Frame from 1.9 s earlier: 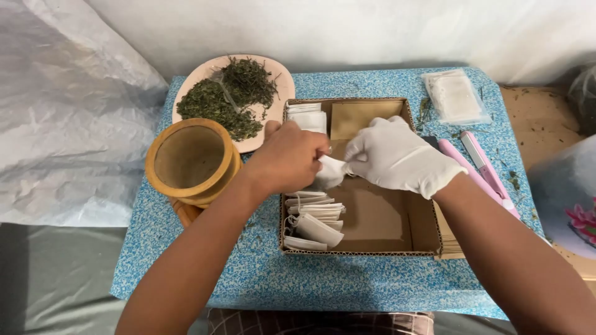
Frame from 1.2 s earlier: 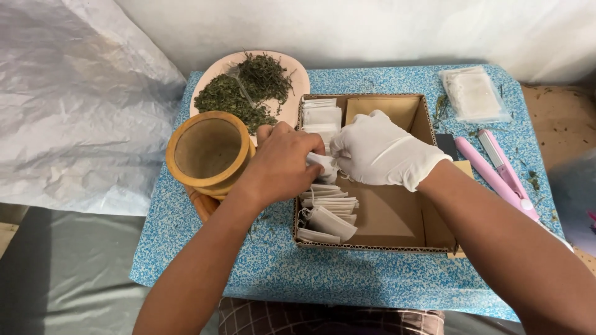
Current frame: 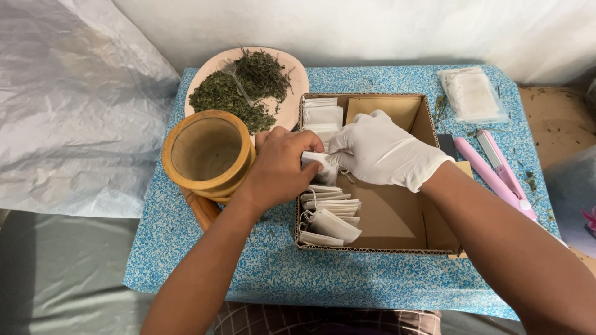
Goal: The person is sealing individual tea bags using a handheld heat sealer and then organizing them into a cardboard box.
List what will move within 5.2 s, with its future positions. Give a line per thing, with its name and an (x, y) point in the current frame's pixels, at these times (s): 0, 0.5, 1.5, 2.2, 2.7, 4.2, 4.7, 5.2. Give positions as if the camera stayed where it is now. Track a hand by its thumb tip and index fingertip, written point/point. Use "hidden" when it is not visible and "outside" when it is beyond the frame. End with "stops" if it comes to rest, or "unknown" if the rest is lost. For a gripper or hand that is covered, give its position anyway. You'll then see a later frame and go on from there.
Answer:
white tea bag: (321, 167) (324, 164) (325, 163) (323, 164) (325, 163) (334, 158) stops
left hand: (320, 169)/(318, 154) (321, 157)/(320, 149) (323, 162)/(320, 147) (326, 162)/(323, 148) (329, 162)/(324, 147) (339, 151)/(330, 151) stops
right hand: (341, 159)/(343, 164) (344, 152)/(341, 154) (342, 152)/(341, 151) (342, 153)/(338, 152) (340, 151)/(336, 153) (341, 150)/(341, 153) stops

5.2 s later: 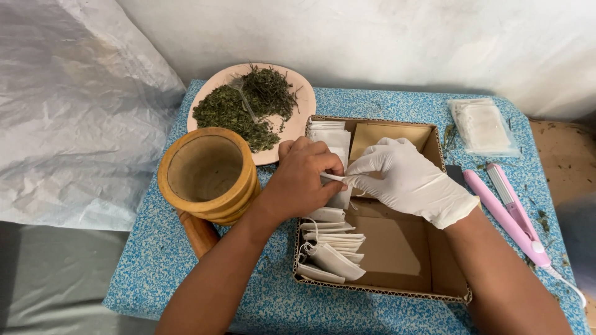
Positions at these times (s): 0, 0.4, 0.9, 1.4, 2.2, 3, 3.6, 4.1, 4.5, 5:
white tea bag: (340, 191) (340, 190) (339, 190) (337, 190) (333, 188) (334, 189) (335, 189) (339, 188) (328, 185) (315, 181)
left hand: (345, 182)/(336, 180) (346, 185)/(336, 179) (345, 184)/(336, 179) (346, 185)/(337, 178) (340, 180)/(330, 175) (340, 180)/(330, 175) (338, 182)/(331, 173) (351, 184)/(351, 167) (419, 234)/(425, 211) (498, 251)/(499, 229)
right hand: (351, 182)/(349, 184) (349, 182)/(347, 183) (349, 182)/(346, 182) (352, 181)/(348, 181) (357, 178)/(352, 180) (356, 179)/(353, 184) (354, 179)/(348, 176) (425, 175)/(420, 156) (464, 210)/(460, 189) (537, 243)/(536, 227)

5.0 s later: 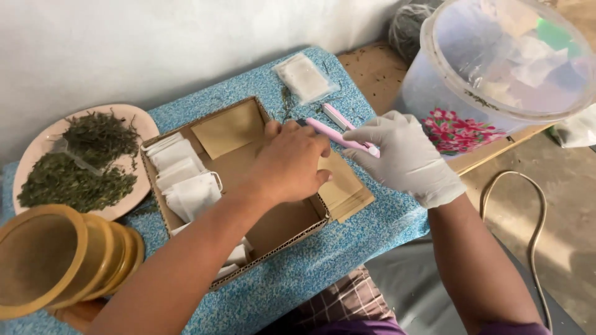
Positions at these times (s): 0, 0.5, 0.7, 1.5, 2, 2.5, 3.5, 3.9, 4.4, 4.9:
left hand: (327, 174)/(324, 156) (328, 168)/(320, 132) (327, 164)/(323, 132) (239, 184)/(250, 183) (217, 198)/(218, 203) (231, 184)/(235, 186) (280, 188)/(259, 142) (283, 194)/(258, 141) (302, 170)/(288, 138) (359, 161)/(334, 139)
right hand: (348, 153)/(343, 142) (344, 160)/(339, 145) (346, 155)/(342, 141) (293, 174)/(289, 169) (260, 191)/(258, 182) (261, 183)/(257, 176) (268, 192)/(257, 156) (269, 200)/(256, 155) (290, 160)/(281, 138) (346, 148)/(342, 132)

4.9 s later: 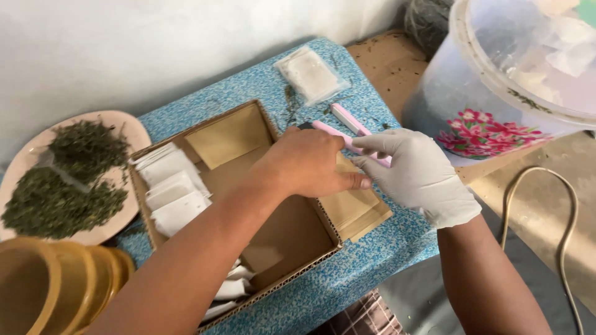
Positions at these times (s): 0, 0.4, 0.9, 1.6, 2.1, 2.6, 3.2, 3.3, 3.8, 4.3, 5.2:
white tea bag: (180, 213) (180, 213) (180, 213) (180, 213) (198, 208) (196, 209) (216, 194) (217, 193) (217, 185) (221, 190) (216, 177)
pink handheld heat sealer: (351, 133) (351, 133) (364, 134) (325, 128) (183, 172) (180, 166) (196, 176) (199, 176) (198, 171) (199, 175) (200, 166)
left hand: (373, 180)/(342, 149) (330, 179)/(322, 151) (366, 180)/(360, 155) (312, 174)/(308, 143) (180, 231)/(165, 212) (154, 214)/(147, 220) (177, 194)/(132, 184) (178, 194)/(132, 181) (183, 195)/(177, 194) (187, 194)/(183, 187) (193, 187)/(188, 162)
right hand: (356, 160)/(352, 142) (352, 162)/(342, 148) (366, 153)/(370, 124) (344, 155)/(342, 146) (195, 199)/(166, 158) (199, 184)/(174, 145) (213, 190)/(197, 154) (213, 187)/(198, 159) (215, 181)/(197, 152) (219, 182)/(198, 158) (212, 175)/(197, 149)

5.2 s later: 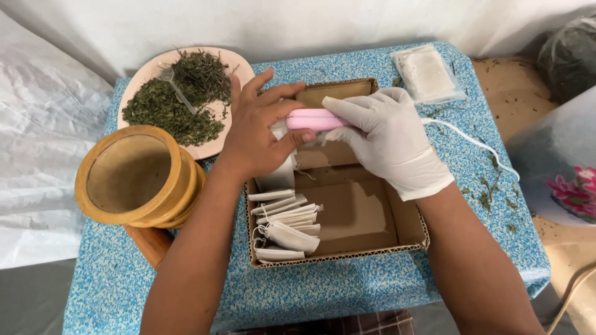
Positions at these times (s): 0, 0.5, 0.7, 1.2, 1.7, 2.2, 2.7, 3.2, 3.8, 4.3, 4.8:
left hand: (314, 135)/(310, 113) (313, 136)/(307, 122) (313, 134)/(307, 121) (313, 129)/(307, 125) (311, 132)/(307, 120) (313, 133)/(309, 112) (314, 134)/(307, 124) (316, 136)/(307, 122) (314, 133)/(305, 122) (314, 129)/(305, 124) (312, 126)/(305, 118)
right hand: (328, 132)/(328, 102) (328, 134)/(335, 99) (329, 133)/(343, 117) (328, 129)/(344, 118) (326, 129)/(344, 114) (332, 130)/(347, 121) (321, 142)/(326, 90) (324, 138)/(325, 99) (322, 134)/(337, 77) (330, 133)/(331, 93) (337, 128)/(344, 109)

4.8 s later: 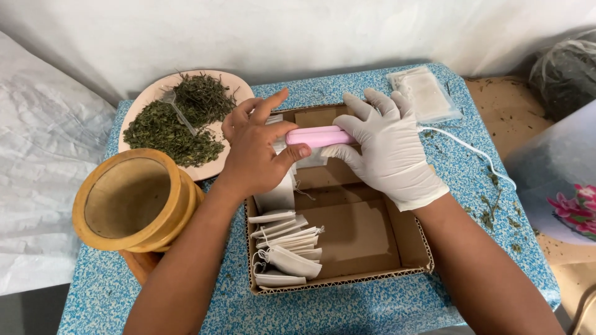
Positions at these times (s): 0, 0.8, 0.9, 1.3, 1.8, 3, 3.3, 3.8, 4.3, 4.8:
left hand: (310, 148)/(303, 140) (311, 152)/(305, 141) (312, 152)/(305, 142) (312, 154)/(305, 142) (313, 155)/(306, 146) stops
right hand: (335, 149)/(341, 131) (335, 150)/(333, 130) (333, 150)/(332, 131) (321, 148)/(336, 136) (324, 150)/(336, 133) (321, 147)/(332, 132) (323, 146)/(338, 140) (330, 147)/(336, 137) (326, 148)/(338, 139) (325, 147)/(339, 140)

